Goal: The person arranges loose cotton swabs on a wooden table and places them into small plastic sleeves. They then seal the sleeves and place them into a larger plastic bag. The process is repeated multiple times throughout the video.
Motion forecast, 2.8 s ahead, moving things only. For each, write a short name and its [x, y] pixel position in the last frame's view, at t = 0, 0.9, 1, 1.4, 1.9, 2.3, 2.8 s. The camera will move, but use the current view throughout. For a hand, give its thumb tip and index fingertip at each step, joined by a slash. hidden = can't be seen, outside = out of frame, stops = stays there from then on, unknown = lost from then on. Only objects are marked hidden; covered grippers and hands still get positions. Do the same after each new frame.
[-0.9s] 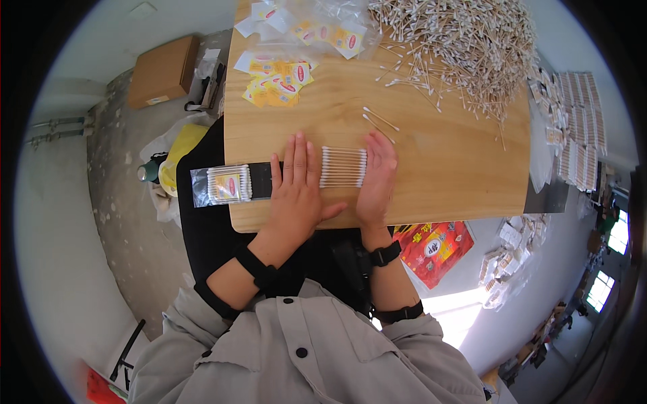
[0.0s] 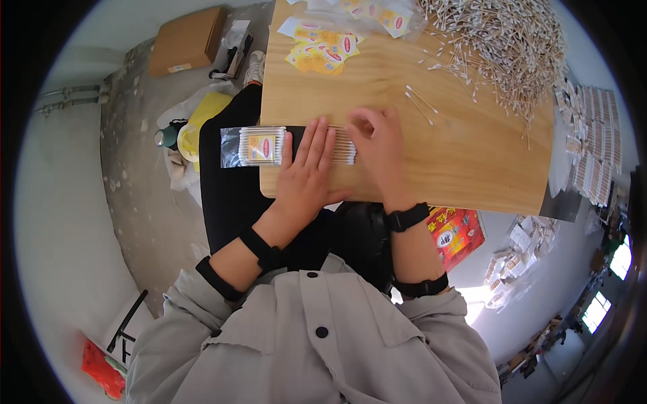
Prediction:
row of cotton swabs: [342, 146] [330, 145] [329, 146] [324, 143] [315, 145] [312, 143] [308, 144]
left hand: [347, 194]/[329, 129] [340, 190]/[318, 128] [339, 191]/[315, 129] [341, 192]/[317, 131] [300, 167]/[264, 113] [236, 123]/[247, 128] [241, 125]/[251, 130]
right hand: [350, 127]/[354, 115] [353, 121]/[352, 103] [353, 122]/[363, 101] [349, 116]/[350, 91] [345, 114]/[346, 93] [340, 112]/[341, 92] [337, 112]/[335, 92]

